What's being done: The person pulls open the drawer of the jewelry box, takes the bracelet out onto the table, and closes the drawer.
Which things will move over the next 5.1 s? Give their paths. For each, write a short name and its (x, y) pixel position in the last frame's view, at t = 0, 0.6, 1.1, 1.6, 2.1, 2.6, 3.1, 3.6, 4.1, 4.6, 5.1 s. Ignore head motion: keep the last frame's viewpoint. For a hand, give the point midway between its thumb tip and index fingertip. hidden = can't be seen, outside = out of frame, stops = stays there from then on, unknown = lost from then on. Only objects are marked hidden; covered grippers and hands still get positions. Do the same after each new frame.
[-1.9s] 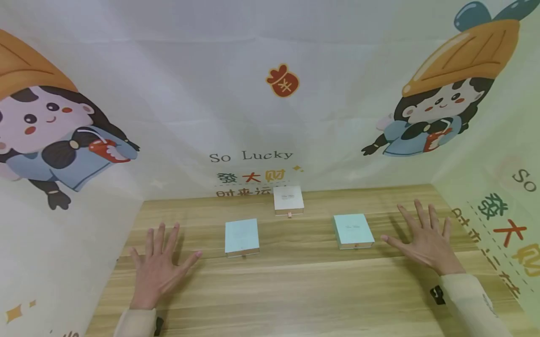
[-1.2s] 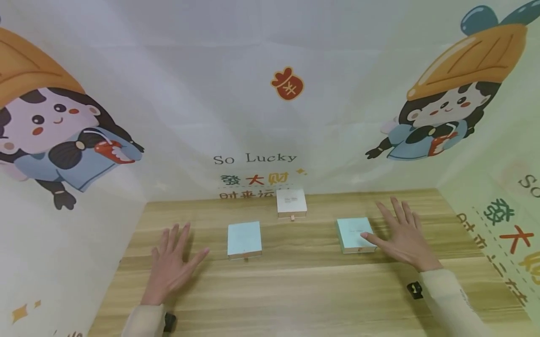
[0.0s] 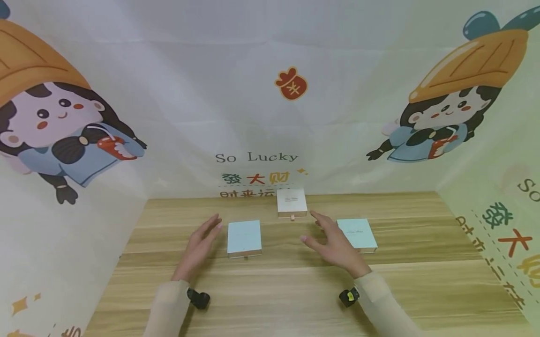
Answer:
left hand: (217, 215) (226, 217) (228, 218) (228, 219) (228, 220) (223, 224) (220, 233) (220, 242) (222, 248) stops
right hand: (297, 220) (271, 234) (258, 238) (253, 239) (253, 239) (253, 239) (255, 235) (255, 230) (253, 227) stops

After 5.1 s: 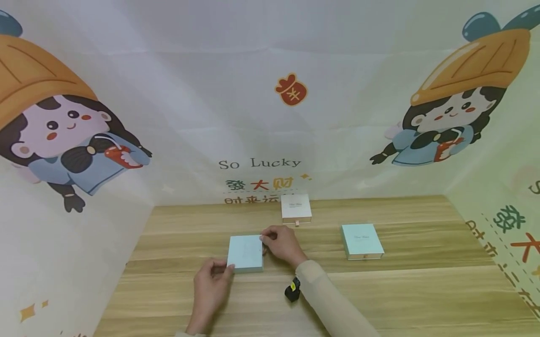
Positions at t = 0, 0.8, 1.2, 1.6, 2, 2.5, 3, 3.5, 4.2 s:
left hand: (227, 256) (229, 247) (238, 238) (247, 239) (250, 245) stops
right hand: (255, 232) (260, 230) (262, 236) (261, 243) (258, 246) (258, 246) (258, 247) (259, 247) (264, 247)

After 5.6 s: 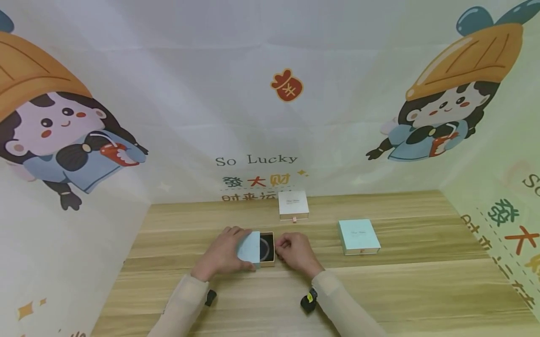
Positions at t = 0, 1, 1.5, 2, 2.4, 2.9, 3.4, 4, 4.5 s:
translucent bangle bracelet: (262, 248) (265, 248) (269, 248) (271, 248) stops
right hand: (270, 243) (276, 243) (281, 241) (283, 241) (286, 242) (286, 242) (286, 242) (281, 235) (269, 241)

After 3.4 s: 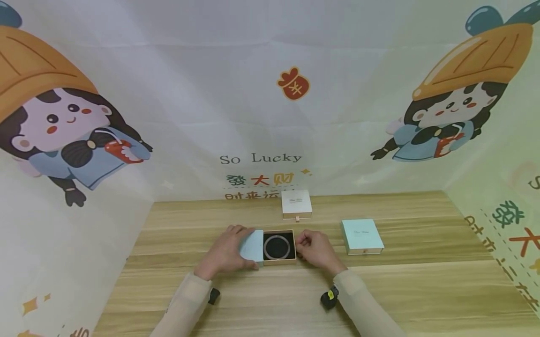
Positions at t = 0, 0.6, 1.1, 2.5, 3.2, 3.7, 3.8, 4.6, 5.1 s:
translucent bangle bracelet: (277, 247) (277, 247) (277, 247) (272, 245) (273, 246) (264, 269) (264, 276) (259, 309) (258, 309)
right hand: (289, 241) (284, 234) (272, 239) (261, 242) (260, 243) (252, 264) (250, 269) (246, 304) (244, 300)

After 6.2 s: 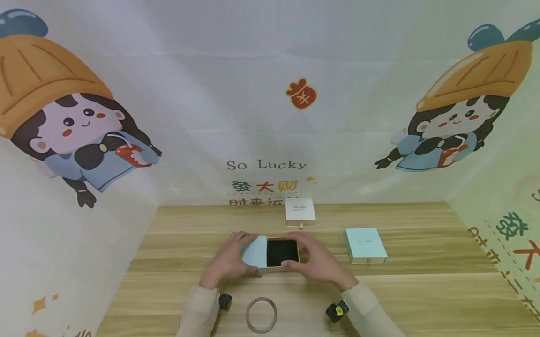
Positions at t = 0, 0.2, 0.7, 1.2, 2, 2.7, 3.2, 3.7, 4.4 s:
right hand: (276, 244) (282, 237) (294, 239) (292, 247) (292, 247) (290, 248) (287, 248) (282, 249) (276, 250)

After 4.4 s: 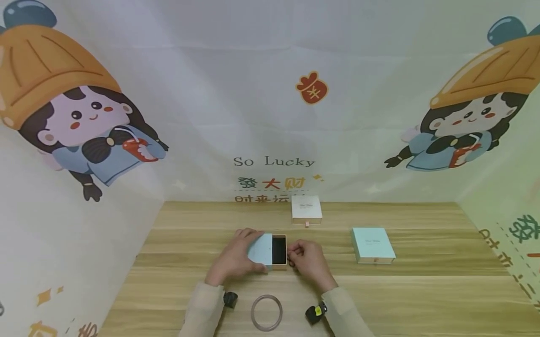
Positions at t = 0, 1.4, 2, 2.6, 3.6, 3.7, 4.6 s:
light blue jewelry box: (263, 251) (258, 250) (255, 251) (255, 251) (254, 251) (253, 251) (239, 254)
left hand: (259, 244) (260, 243) (247, 235) (238, 246) (236, 246) (235, 245) (222, 234)
right hand: (281, 247) (268, 247) (271, 235) (263, 235) (263, 240) (263, 241) (252, 257)

